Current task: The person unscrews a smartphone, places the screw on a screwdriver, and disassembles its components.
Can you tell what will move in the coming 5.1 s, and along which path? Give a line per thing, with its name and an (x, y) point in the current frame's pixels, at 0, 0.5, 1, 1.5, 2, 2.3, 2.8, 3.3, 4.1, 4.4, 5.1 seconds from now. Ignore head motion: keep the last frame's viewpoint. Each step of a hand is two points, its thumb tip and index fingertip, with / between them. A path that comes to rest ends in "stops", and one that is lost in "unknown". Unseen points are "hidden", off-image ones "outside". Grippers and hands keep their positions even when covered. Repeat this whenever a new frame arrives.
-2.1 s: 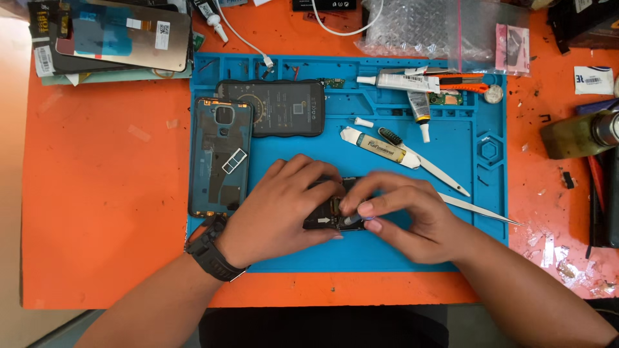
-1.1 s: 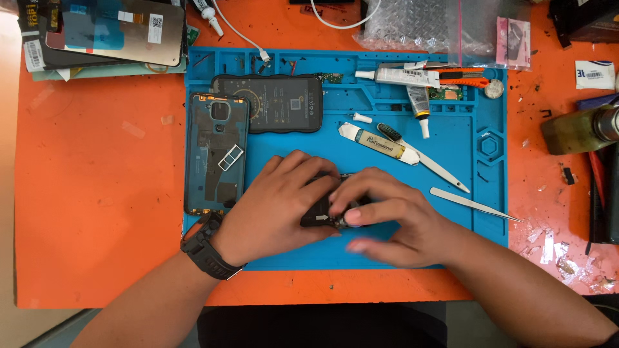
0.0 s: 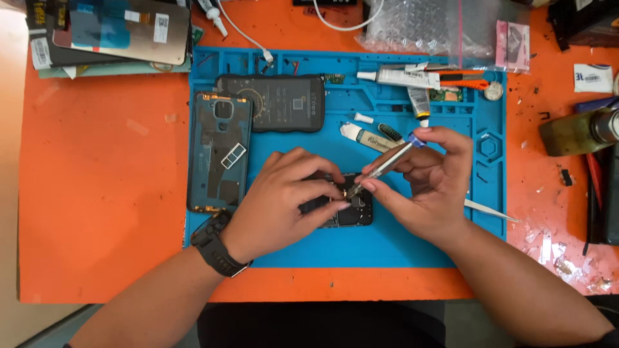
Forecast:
silver screwdriver with blue cap: (386, 164) (380, 171) (372, 188) (370, 197) (363, 203) (374, 191) (370, 198) (371, 198) (364, 197) (385, 173) (391, 165)
left hand: (346, 207)/(341, 202) (347, 205)/(337, 200) (337, 247)/(338, 177) (339, 241)/(338, 178) (338, 241)/(337, 177) (338, 239)/(337, 177) (337, 240)/(338, 178) (338, 240)/(337, 178) (337, 239)/(337, 177) (337, 240)/(339, 181) (351, 220)/(344, 203)
right hand: (364, 186)/(414, 142) (360, 194)/(405, 156) (360, 204)/(377, 174) (357, 211)/(380, 188) (361, 214)/(368, 191) (382, 195)/(377, 181) (376, 203)/(379, 187) (387, 192)/(372, 185) (362, 210)/(364, 181) (373, 187)/(405, 146) (369, 184)/(418, 141)

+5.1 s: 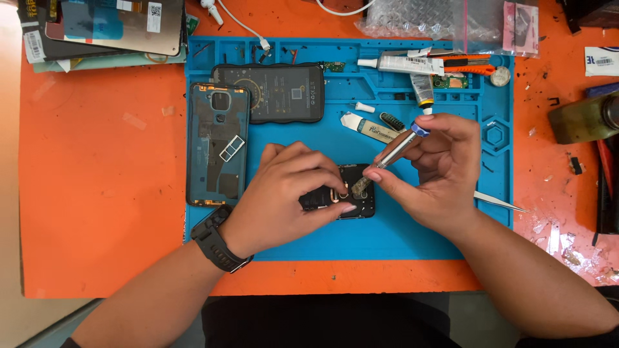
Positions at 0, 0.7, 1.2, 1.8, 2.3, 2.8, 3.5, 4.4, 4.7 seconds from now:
silver screwdriver with blue cap: (393, 155) (396, 168) (385, 195) (379, 209) (377, 212) (382, 210) (390, 213) (378, 210) (382, 208)
left hand: (352, 212)/(345, 194) (354, 244)/(347, 164) (344, 232)/(343, 169) stops
right hand: (370, 175)/(420, 128) (377, 186)/(428, 148) (369, 215)/(400, 179) (368, 226)/(385, 208) (374, 222)/(384, 208) (384, 219)/(388, 206) (388, 213)/(390, 208) (377, 239)/(392, 207) (375, 216)/(389, 200)

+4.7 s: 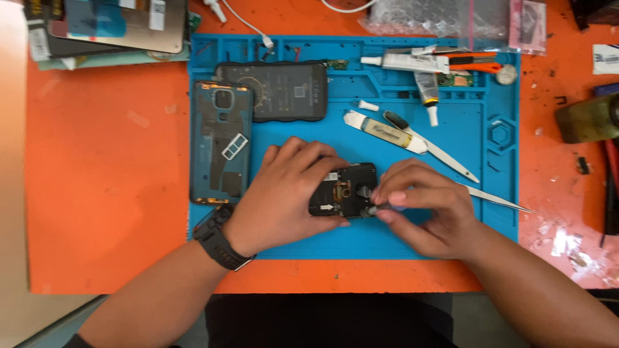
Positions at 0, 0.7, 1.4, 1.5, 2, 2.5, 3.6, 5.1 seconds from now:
silver screwdriver with blue cap: (386, 207) (389, 204) (379, 209) (372, 215) (396, 188) (414, 178) (396, 176) hidden
left hand: (347, 228)/(348, 167) (348, 227)/(348, 167) (348, 228)/(348, 166) (347, 226)/(347, 166) (351, 229)/(348, 170) (358, 208)/(355, 198) (361, 213)/(352, 153) (338, 205)/(332, 191)
right hand: (378, 215)/(393, 198) (379, 216)/(400, 193) (375, 223)/(384, 201) (370, 225)/(379, 212) (393, 201)/(422, 164) (404, 184)/(464, 158) (391, 183)/(447, 162) (363, 168)/(345, 177)

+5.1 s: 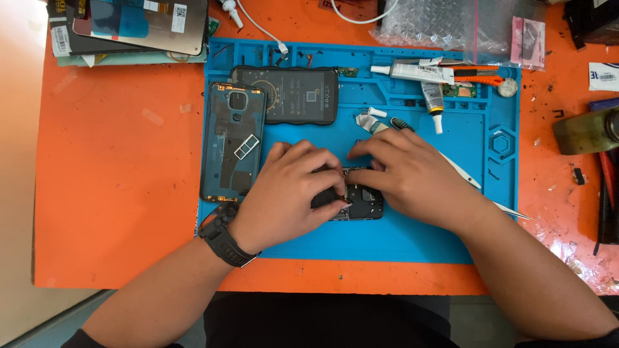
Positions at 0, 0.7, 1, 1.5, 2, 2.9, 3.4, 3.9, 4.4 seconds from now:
opened black smartphone: (329, 196) (328, 197) (330, 197) (337, 201) (333, 197) (346, 174) (351, 180) (351, 171) (342, 157)
black motherboard cover: (366, 196) (365, 198) (376, 189) (399, 153) (397, 157) hidden hidden hidden (395, 172)
left hand: (346, 206)/(340, 192) (349, 211)/(340, 191) (351, 217)/(342, 190) (354, 233)/(357, 192) (348, 226)/(351, 173) (348, 184)/(347, 140) (349, 190)/(354, 141) (345, 184)/(343, 141) (337, 171)/(330, 124)
right hand: (370, 172)/(352, 179) (360, 191)/(350, 183) (370, 173)/(360, 169) (387, 136)/(380, 131) (379, 143)/(376, 131) (383, 147)/(391, 116) (379, 167)/(397, 127) (380, 169)/(397, 142) (364, 174)/(375, 137)

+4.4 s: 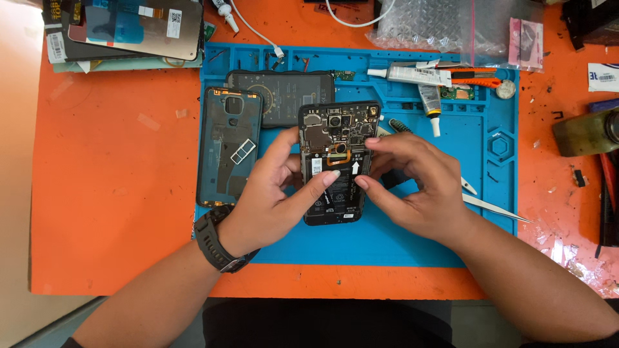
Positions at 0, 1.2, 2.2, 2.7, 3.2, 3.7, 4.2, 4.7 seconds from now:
opened black smartphone: (337, 162) (334, 164) (347, 177) (348, 182) (352, 186) (339, 167) (336, 167) (347, 178)
fingerprint sensor with orange flex cable: (339, 153) (339, 153) (339, 153) (339, 153) (339, 153) (339, 153) (339, 153) (350, 165)
left hand: (331, 177)/(325, 129) (331, 176)/(324, 129) (342, 192)/(340, 150) (344, 195)/(344, 150) (347, 199)/(348, 153) (334, 179)/(329, 138) (333, 179)/(329, 133) (344, 195)/(338, 149)
right hand: (359, 179)/(370, 142) (364, 183)/(364, 149) (377, 176)/(378, 161) (380, 170)/(381, 164) (385, 175)/(386, 172) (362, 181)/(375, 150) (358, 188)/(366, 151) (358, 191)/(361, 165)

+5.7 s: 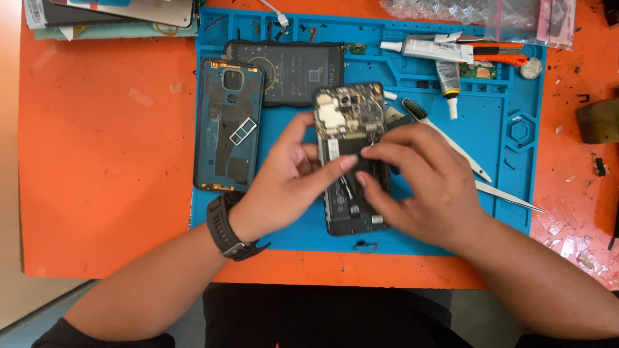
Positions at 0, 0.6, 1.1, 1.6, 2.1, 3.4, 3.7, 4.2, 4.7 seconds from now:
opened black smartphone: (351, 158) (310, 113) (312, 114) (313, 117) (338, 141) (359, 162) (353, 151) (360, 158) (362, 156)
fingerprint sensor with orange flex cable: (365, 246) (362, 246) (372, 194) (382, 138) (379, 141) hidden hidden hidden hidden
left hand: (349, 164)/(343, 123) (309, 121)/(289, 84) (309, 121)/(292, 84) (312, 125)/(296, 84) (336, 151)/(330, 102) (349, 167)/(353, 124) (352, 173)/(340, 110) (361, 183)/(353, 125) (362, 182)/(351, 123)
right hand: (363, 174)/(369, 151) (364, 255)/(353, 238) (361, 239)/(367, 234) (389, 141)/(386, 131) (387, 146)/(389, 134) (404, 183)/(358, 151) (400, 155)/(426, 125) (366, 199)/(362, 159) (387, 206)/(356, 147)

